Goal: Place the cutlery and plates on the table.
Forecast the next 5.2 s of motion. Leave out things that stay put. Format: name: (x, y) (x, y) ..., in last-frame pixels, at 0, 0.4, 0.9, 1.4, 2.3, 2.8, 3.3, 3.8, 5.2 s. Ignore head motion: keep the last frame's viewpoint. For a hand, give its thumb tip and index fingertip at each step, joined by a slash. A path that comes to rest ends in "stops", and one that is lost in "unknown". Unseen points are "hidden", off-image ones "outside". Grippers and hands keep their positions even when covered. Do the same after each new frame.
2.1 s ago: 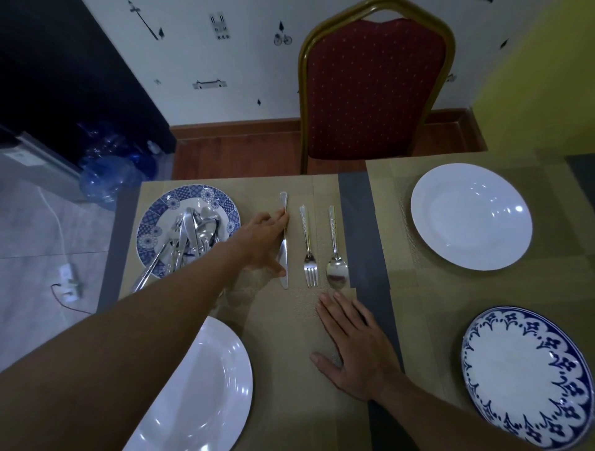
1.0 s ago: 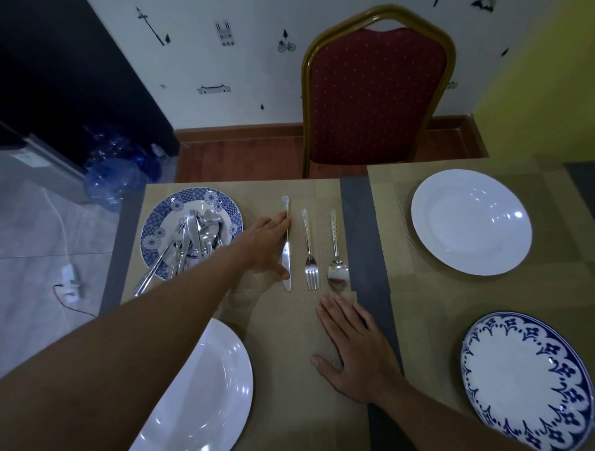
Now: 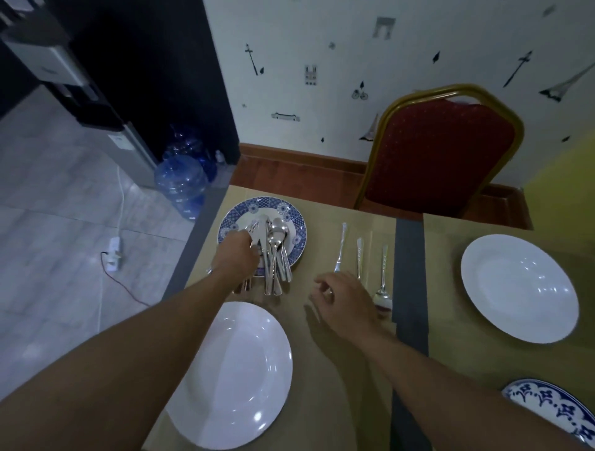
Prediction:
silver fork: hidden hidden (242, 261) (245, 250) (344, 391) (350, 426) stops
silver spoon: hidden hidden (279, 253) (298, 249) (386, 407) (382, 430) stops
left hand: (253, 244)/(249, 249) (231, 246)/(228, 254) (228, 246)/(226, 254) (247, 240)/(248, 246) (344, 397)/(350, 413) (357, 432)/(358, 440) (362, 431)/(348, 377) outside/(352, 370) outside/(354, 369)
right hand: (317, 290)/(317, 285) (276, 251)/(281, 258) (274, 249)/(280, 252) (296, 243)/(294, 268) (385, 406)/(385, 416) (386, 436)/(386, 439) (382, 435)/(390, 404) outside/(381, 381) outside/(382, 382)

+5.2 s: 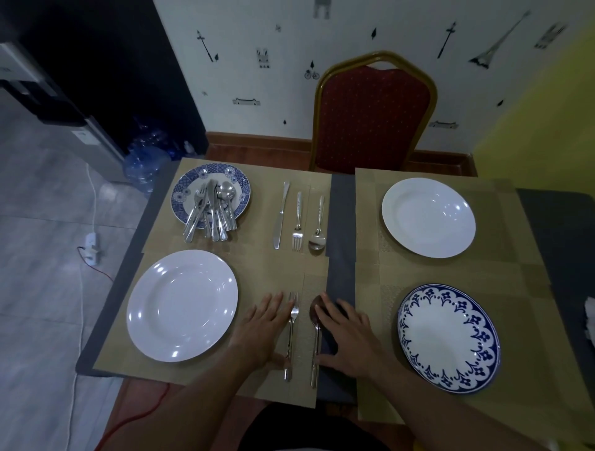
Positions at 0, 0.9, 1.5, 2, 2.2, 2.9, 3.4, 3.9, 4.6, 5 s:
silver table knife: hidden hidden (213, 208) (213, 208) (212, 205) (215, 207) (224, 204) (270, 294) (270, 330) (268, 340)
left hand: (289, 357)/(290, 292) (290, 343)/(287, 289) (260, 251)/(254, 235) (214, 207)/(206, 206) (216, 207)/(210, 214) (214, 212)/(212, 218) (223, 206)/(224, 209) (270, 297)/(270, 301) (272, 339)/(263, 332) (276, 338)/(283, 271)
right hand: (312, 358)/(316, 302) (312, 340)/(316, 302) (319, 262)/(344, 237) (303, 265)/(341, 231) (303, 266)/(340, 236) (303, 267)/(339, 238) (304, 265)/(340, 237) (302, 265)/(340, 231) stops

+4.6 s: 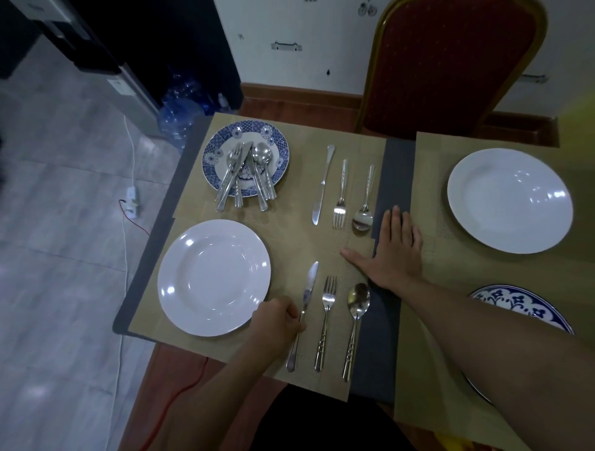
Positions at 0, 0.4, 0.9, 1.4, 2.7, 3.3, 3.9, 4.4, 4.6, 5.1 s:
silver table knife: (303, 314) (300, 325) (298, 324) (296, 328) (301, 300) stops
silver fork: hidden hidden hidden hidden (238, 169) (228, 167) (259, 175) (266, 163) (280, 151) (345, 136)
silver spoon: hidden hidden hidden hidden (267, 170) (270, 168) (281, 165) (314, 159) (338, 158) (419, 174)
left hand: (305, 325)/(297, 317) (310, 323)/(322, 253) (305, 332)/(316, 264) (308, 326)/(318, 259) (256, 166)/(256, 165) (259, 169)/(253, 178) (257, 175)/(264, 169) (273, 160)/(273, 161) (284, 153)/(282, 155) (342, 148)/(340, 154)
right hand: (343, 249)/(391, 210) (344, 248)/(392, 211) (344, 249)/(391, 210) (347, 252)/(393, 210) (271, 161)/(268, 161) (270, 167)/(271, 167) (276, 158)/(279, 152) (310, 153)/(307, 148) (337, 154)/(324, 151) (415, 170)/(409, 164)

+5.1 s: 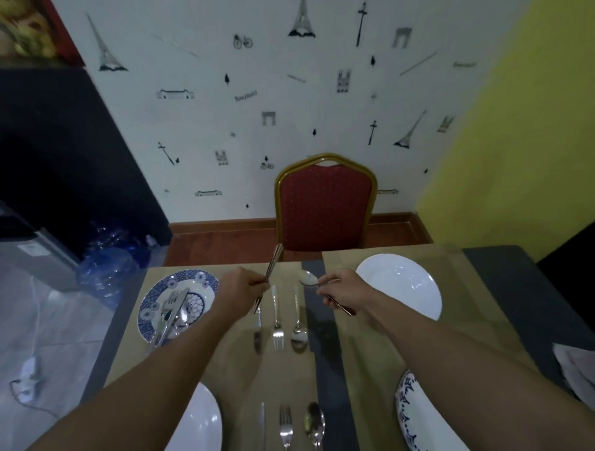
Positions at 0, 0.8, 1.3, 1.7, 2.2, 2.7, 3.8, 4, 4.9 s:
silver fork: (267, 276) (392, 271) (445, 276) (464, 281) (468, 295) (463, 298) (468, 300) stops
silver spoon: (327, 292) (491, 308) (534, 286) (534, 289) (514, 301) stops
left hand: (266, 285)/(266, 290) (395, 284)/(394, 283) (451, 280)/(446, 278) (470, 283)/(466, 285) (474, 298)/(472, 300) (469, 296)/(457, 291) (481, 322)/(462, 278) stops
right hand: (324, 290)/(319, 286) (457, 308)/(458, 300) (501, 292)/(501, 286) (510, 294)/(521, 283) (488, 304)/(493, 294) (485, 305)/(479, 278) (505, 326)/(476, 281) (506, 324)/(475, 280) (502, 318)/(475, 276)

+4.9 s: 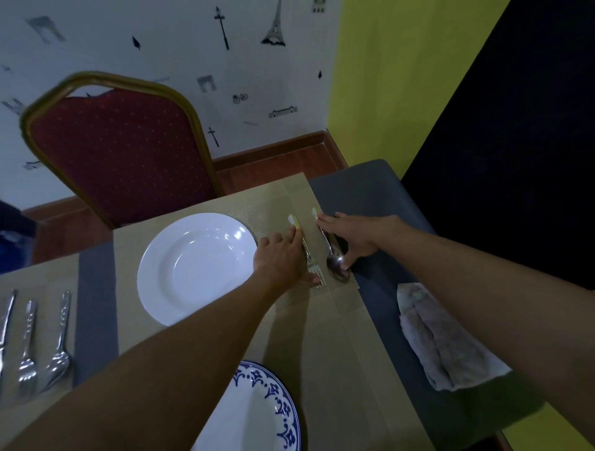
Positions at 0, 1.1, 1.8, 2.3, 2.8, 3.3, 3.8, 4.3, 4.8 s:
silver table knife: outside outside outside outside outside outside outside outside (70, 280)
left hand: (321, 280)/(301, 227) (84, 331)/(78, 318) outside outside outside outside outside outside (73, 271)/(70, 268)
right hand: (343, 266)/(317, 216) (117, 323)/(125, 276) (70, 382)/(100, 333) (83, 380)/(109, 334) (83, 380)/(108, 333) (85, 380)/(108, 334) (72, 383)/(101, 332) (75, 376)/(90, 328) (214, 318)/(227, 282)

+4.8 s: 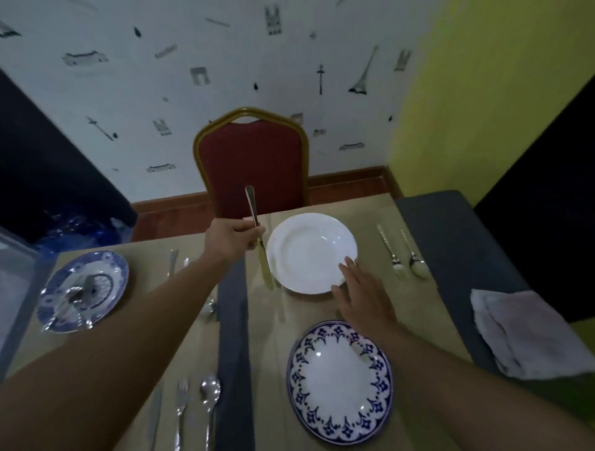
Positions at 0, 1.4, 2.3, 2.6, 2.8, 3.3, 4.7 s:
silver table knife: (258, 236) (376, 251) stops
left hand: (263, 230)/(261, 228) (383, 242)/(374, 242) (385, 271)/(369, 227) (386, 272)/(370, 227) (386, 271)/(371, 227) (374, 267)/(361, 225) (139, 309)/(117, 294)
right hand: (335, 283)/(341, 262) (430, 301)/(452, 286) (430, 303)/(453, 287) (429, 302)/(452, 287) (431, 302)/(453, 287) (431, 302)/(452, 288) (244, 275)/(251, 261)

